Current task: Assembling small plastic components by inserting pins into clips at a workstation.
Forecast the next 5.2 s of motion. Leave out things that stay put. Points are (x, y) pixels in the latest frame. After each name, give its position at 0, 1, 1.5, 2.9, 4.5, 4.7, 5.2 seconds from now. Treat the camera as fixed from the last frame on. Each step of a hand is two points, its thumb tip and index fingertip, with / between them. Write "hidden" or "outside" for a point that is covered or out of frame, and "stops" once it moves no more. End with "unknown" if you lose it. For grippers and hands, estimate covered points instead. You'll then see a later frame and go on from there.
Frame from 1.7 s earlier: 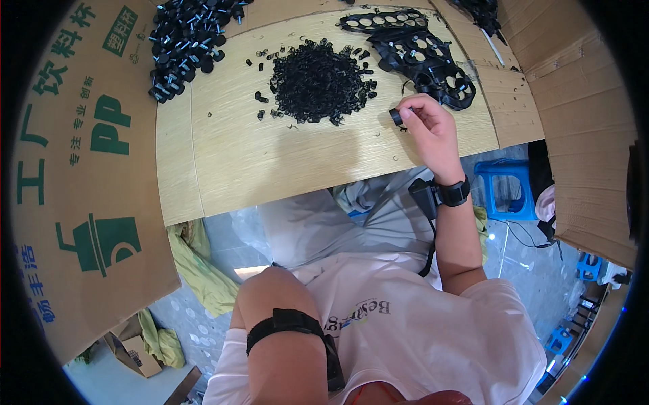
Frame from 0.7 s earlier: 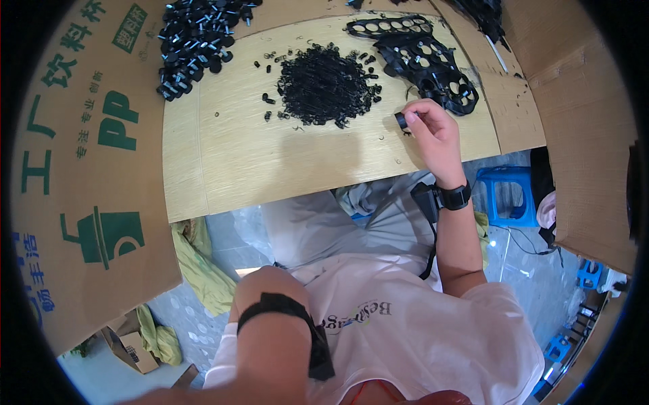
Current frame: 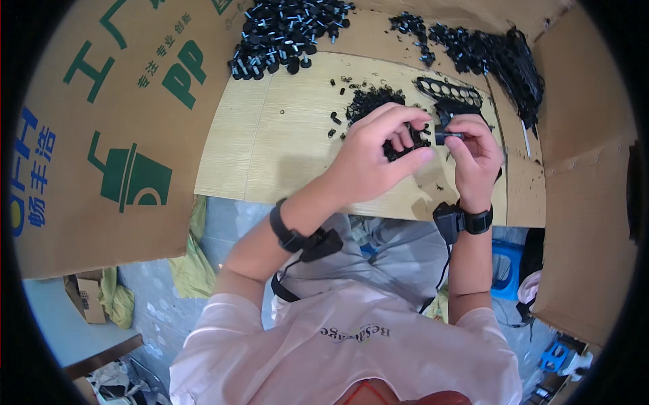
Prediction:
black rubber foot with threaded metal stud: (443, 135) (393, 96) (389, 90) (385, 95) (384, 96) (384, 98) (390, 103)
left hand: (421, 150)/(423, 121) (391, 107)/(394, 87) (386, 102)/(389, 79) (381, 94)/(388, 84) unknown
right hand: (446, 138)/(451, 127) (402, 93)/(399, 106) (409, 94)/(399, 91) (398, 103)/(395, 98) (398, 103)/(395, 92) (395, 104)/(394, 101) (397, 104)/(397, 103)

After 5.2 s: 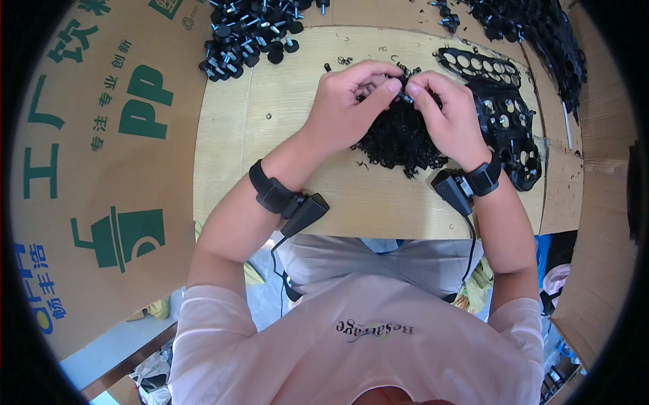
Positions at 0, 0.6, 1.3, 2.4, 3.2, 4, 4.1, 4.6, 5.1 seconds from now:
black rubber foot with threaded metal stud: (401, 91) (397, 74) (384, 69) (374, 60) (366, 54) (373, 59) (383, 61) (407, 78) (409, 83)
left hand: (394, 86)/(396, 78) (389, 78)/(393, 66) (371, 61)/(382, 58) (380, 68)/(373, 51) (366, 59)/(362, 43) (374, 64)/(371, 48) (377, 62)/(378, 50) (397, 85)/(397, 66) (388, 79)/(393, 72)
right hand: (410, 92)/(410, 89) (420, 80)/(415, 83) (412, 83)/(412, 84) (439, 72)/(428, 75) (450, 68)/(438, 75) (427, 80)/(432, 80) (425, 82)/(431, 78) (408, 94)/(405, 68) (415, 88)/(408, 66)

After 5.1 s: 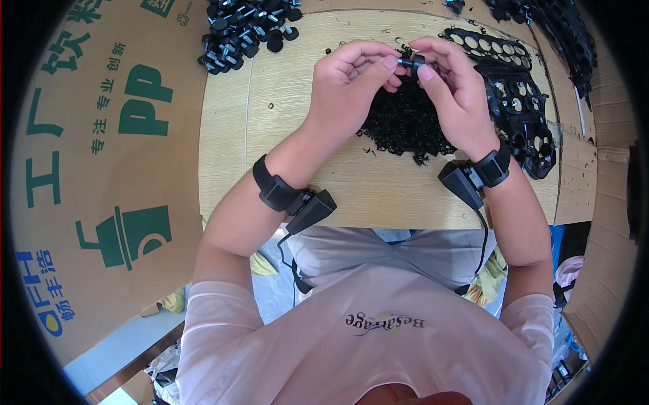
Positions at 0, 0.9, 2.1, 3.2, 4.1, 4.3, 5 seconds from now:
left hand: (392, 60)/(398, 53) (396, 72)/(394, 52) (387, 61)/(395, 55) (389, 68)/(395, 60) (397, 74)/(396, 60) (398, 76)/(397, 62) (402, 66)/(405, 61)

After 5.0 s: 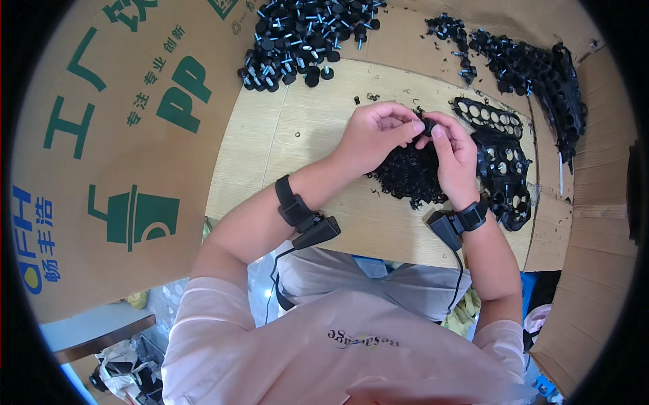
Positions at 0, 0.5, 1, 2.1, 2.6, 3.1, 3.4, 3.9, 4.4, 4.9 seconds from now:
black rubber foot with threaded metal stud: (427, 127) (423, 122) (421, 122) (418, 138) (418, 132) (422, 127) (421, 123) (421, 126) (427, 123) (428, 125)
left hand: (416, 125)/(418, 120) (411, 126)/(416, 114) (407, 121)/(412, 114) (409, 135)/(397, 145) (406, 136)/(399, 148) (412, 133)/(416, 139) (414, 132)/(415, 130) (409, 134)/(411, 127) (403, 117)/(402, 114) (328, 54)/(327, 52)
right hand: (431, 129)/(424, 115) (425, 133)/(428, 113) (419, 135)/(424, 110) (421, 148)/(420, 124) (419, 143)/(419, 120) (421, 137)/(420, 114) (419, 133)/(422, 113) (421, 134)/(422, 114) (426, 129)/(427, 115) (422, 136)/(433, 123)

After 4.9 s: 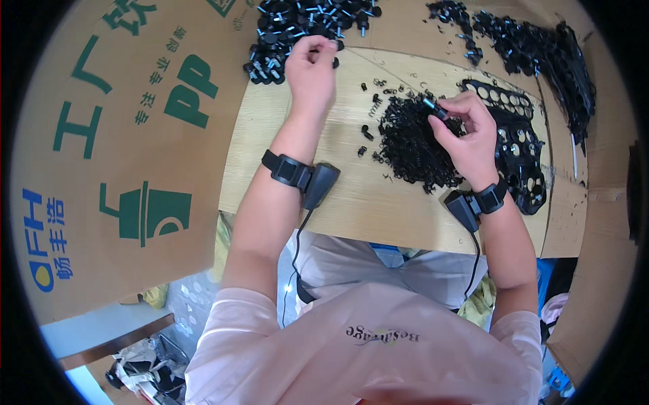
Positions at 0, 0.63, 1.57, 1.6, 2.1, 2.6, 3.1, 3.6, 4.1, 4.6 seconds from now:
black rubber foot with threaded metal stud: (437, 108) (470, 93) (426, 115) (425, 115) (450, 91) (457, 101) (433, 115) hidden hidden hidden
left hand: (333, 45)/(332, 43) (226, 47)/(228, 44) (417, 111)/(418, 106) (415, 110)/(417, 105) (415, 108)/(417, 106) (420, 130)/(426, 124) (423, 114)/(420, 120) (328, 46)/(351, 46) (337, 44)/(334, 59) (509, 190)/(506, 176)
right hand: (432, 120)/(442, 106) (465, 99)/(469, 89) (430, 124)/(429, 103) (428, 124)/(428, 103) (458, 91)/(444, 85) (467, 99)/(453, 93) (442, 114)/(436, 97) (448, 111)/(441, 100) (445, 101)/(455, 122) (542, 136)/(544, 158)

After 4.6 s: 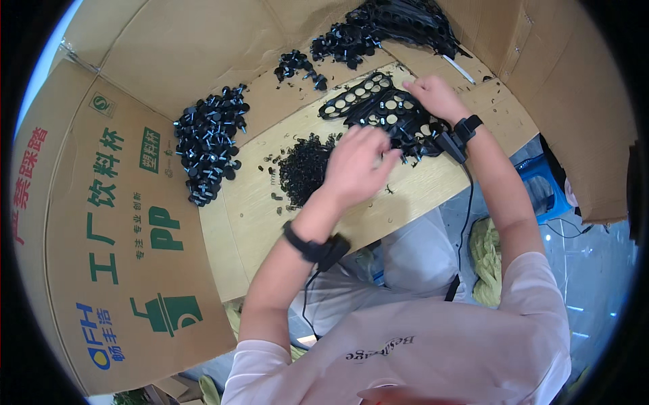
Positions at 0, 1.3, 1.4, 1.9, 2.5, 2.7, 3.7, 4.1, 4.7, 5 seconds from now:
black rubber foot with threaded metal stud: hidden (323, 126) (300, 141) (291, 160) (298, 162) (295, 166) (298, 152) stops
left hand: (392, 154)/(383, 146) (323, 135)/(312, 118) (300, 148)/(293, 137) (284, 154)/(291, 167) (290, 162)/(290, 165) (286, 162)/(290, 175) (297, 167)/(285, 149) (286, 160)/(286, 150) stops
right hand: (403, 87)/(423, 99) (333, 127)/(326, 122) (309, 143)/(303, 138) (300, 164)/(294, 161) (306, 164)/(297, 158) (305, 160)/(291, 152) (304, 159)/(294, 145) stops

